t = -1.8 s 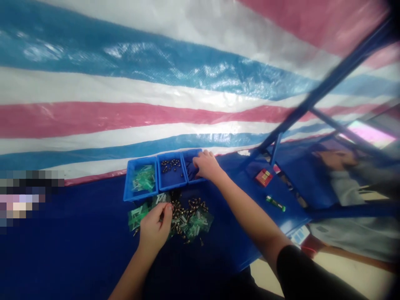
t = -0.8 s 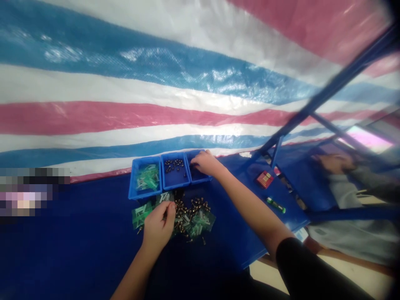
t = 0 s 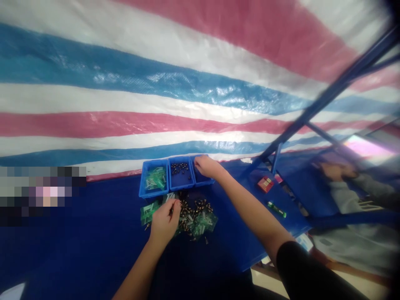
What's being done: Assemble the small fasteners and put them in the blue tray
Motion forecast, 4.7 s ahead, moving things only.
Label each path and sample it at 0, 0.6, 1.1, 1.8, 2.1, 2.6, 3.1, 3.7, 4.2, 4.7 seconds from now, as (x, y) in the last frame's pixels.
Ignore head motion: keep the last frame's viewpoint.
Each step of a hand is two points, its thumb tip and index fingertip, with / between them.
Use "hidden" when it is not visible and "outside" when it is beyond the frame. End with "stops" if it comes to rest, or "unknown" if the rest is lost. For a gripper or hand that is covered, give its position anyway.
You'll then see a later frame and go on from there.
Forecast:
small black fastener: hidden hidden (192, 195) (185, 193) (184, 196) stops
left hand: (178, 204)/(180, 207) (175, 201)/(176, 203) (177, 200)/(178, 194) (186, 204)/(184, 196) stops
right hand: (196, 165)/(196, 166) (199, 200)/(196, 197) (191, 199)/(191, 197) (189, 196)/(186, 190) (187, 198)/(188, 194) (188, 199)/(184, 195) stops

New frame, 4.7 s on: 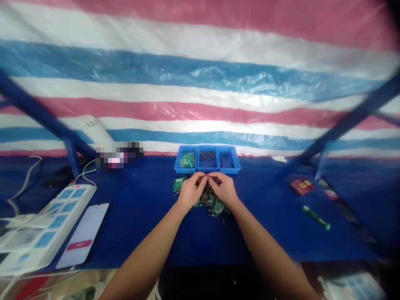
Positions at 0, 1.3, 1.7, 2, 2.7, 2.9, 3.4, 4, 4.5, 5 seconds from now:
small black fastener: (207, 175) (208, 174) (215, 172) hidden hidden hidden hidden hidden hidden hidden
small black fastener: hidden hidden hidden hidden hidden (213, 180) (208, 174) stops
right hand: (210, 178)/(207, 176) (212, 174)/(209, 173) (217, 171)/(216, 171) (226, 166)/(228, 160) (214, 182)/(212, 182) (214, 181)/(213, 183) (210, 177)/(208, 171) (210, 177)/(208, 176) stops

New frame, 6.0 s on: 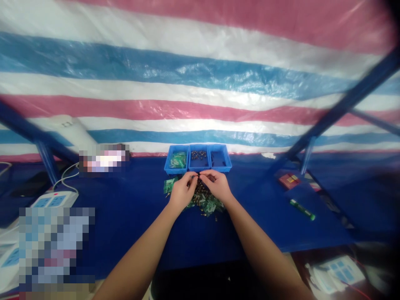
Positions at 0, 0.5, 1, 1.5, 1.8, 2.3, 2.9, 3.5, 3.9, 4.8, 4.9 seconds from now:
small black fastener: (199, 173) (199, 174) (199, 174) (199, 173) (198, 174) (200, 174) (199, 174) (206, 171) (213, 167) hidden hidden
right hand: (202, 177)/(200, 174) (202, 177)/(200, 174) (202, 177)/(200, 174) (202, 177)/(200, 174) (201, 178)/(199, 175) (201, 177)/(200, 178) (203, 176)/(201, 176) (207, 171)/(206, 170) (215, 166)/(214, 166) (205, 181)/(204, 181) (205, 181)/(203, 180)

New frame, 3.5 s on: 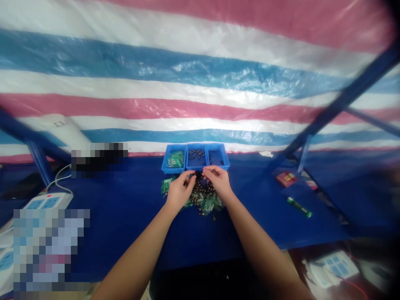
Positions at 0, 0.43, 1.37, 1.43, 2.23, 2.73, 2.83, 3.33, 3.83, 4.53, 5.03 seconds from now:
small black fastener: (203, 171) (211, 167) hidden hidden hidden hidden hidden hidden hidden hidden hidden
right hand: (204, 171)/(204, 170) (213, 166)/(212, 165) (203, 181)/(202, 181) (203, 180)/(201, 179) (205, 180)/(199, 174) (201, 175)/(198, 173) (201, 175)/(199, 173) (202, 173)/(201, 172) (200, 176)/(198, 174) stops

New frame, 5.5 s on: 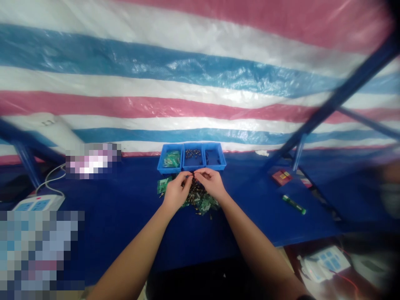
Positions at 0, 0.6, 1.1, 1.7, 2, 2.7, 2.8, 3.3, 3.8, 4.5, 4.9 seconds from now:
small black fastener: (193, 173) (193, 173) (193, 174) (194, 172) (193, 172) (205, 166) (208, 162) hidden hidden hidden hidden
right hand: (196, 175)/(195, 174) (196, 175)/(194, 174) (194, 177)/(193, 177) (197, 174)/(195, 172) (196, 175)/(194, 172) (206, 166)/(206, 165) (210, 164)/(210, 159) (199, 180)/(197, 177) (200, 178)/(196, 177) (196, 174)/(195, 176) (194, 177)/(192, 173)

